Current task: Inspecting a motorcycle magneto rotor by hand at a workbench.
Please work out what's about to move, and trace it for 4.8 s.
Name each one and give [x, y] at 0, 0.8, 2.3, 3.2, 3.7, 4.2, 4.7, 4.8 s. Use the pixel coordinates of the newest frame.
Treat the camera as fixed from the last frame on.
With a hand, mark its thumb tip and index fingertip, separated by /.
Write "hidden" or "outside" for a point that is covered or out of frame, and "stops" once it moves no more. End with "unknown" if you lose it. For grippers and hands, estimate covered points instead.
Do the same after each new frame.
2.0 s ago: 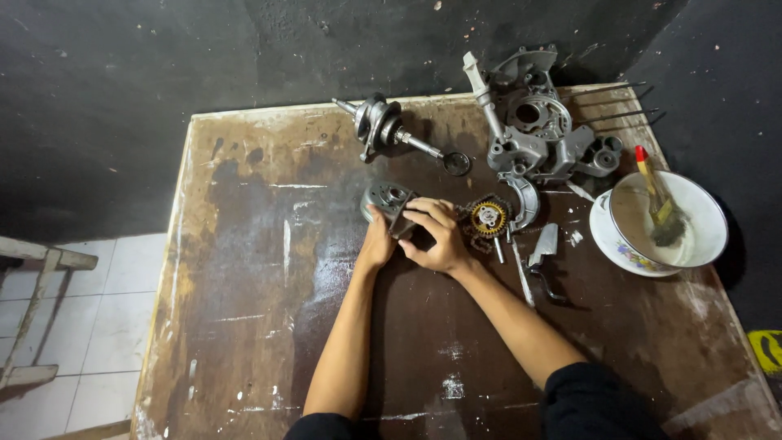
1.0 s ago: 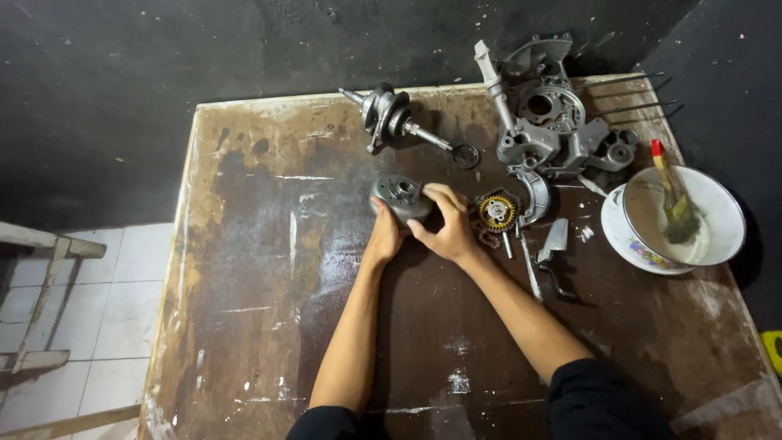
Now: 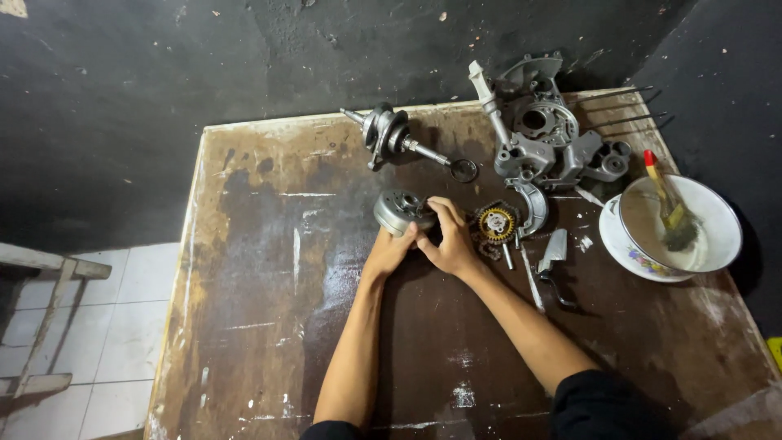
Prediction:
left hand: [415, 223]/[413, 210] [397, 217]/[406, 207] [385, 218]/[402, 209] stops
right hand: [414, 234]/[428, 202] [415, 237]/[422, 212] [413, 240]/[422, 210] [415, 240]/[423, 212] stops

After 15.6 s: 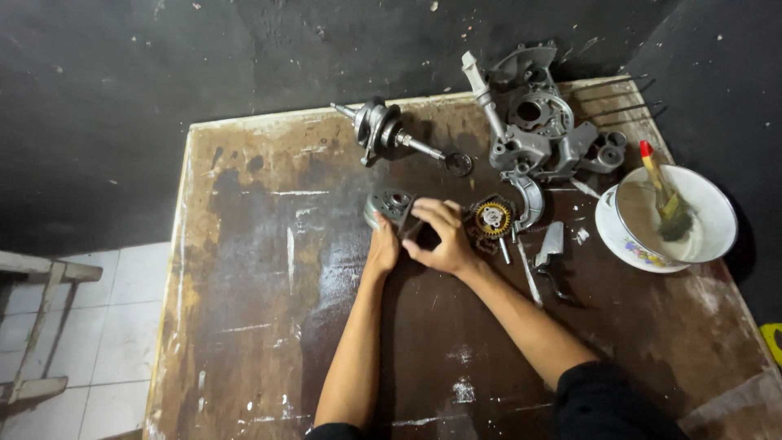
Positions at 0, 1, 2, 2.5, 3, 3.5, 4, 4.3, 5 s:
left hand: [379, 216]/[393, 200] [378, 212]/[397, 205] [376, 211]/[398, 202] [383, 207]/[399, 201] [395, 211]/[406, 203] [386, 210]/[408, 211] [383, 209]/[406, 205] [381, 210]/[402, 200] [380, 212]/[406, 208]
right hand: [407, 241]/[415, 210] [412, 239]/[418, 210] [410, 240]/[414, 212] [408, 237]/[418, 200] [412, 236]/[417, 207] stops

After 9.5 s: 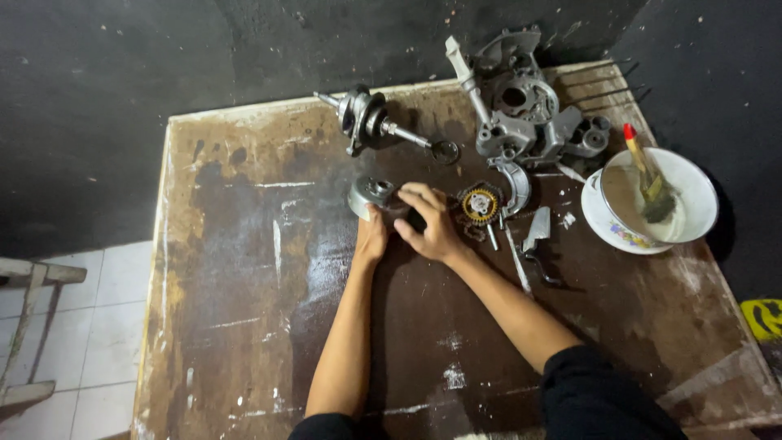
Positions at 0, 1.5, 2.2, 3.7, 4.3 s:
left hand: [367, 205]/[390, 191] [370, 213]/[391, 193] [368, 217]/[390, 188] [381, 213]/[396, 193] [380, 217]/[403, 192]
right hand: [398, 226]/[401, 196] [404, 214]/[403, 193] [407, 221]/[402, 197] [410, 207]/[406, 190] [405, 210]/[407, 190]

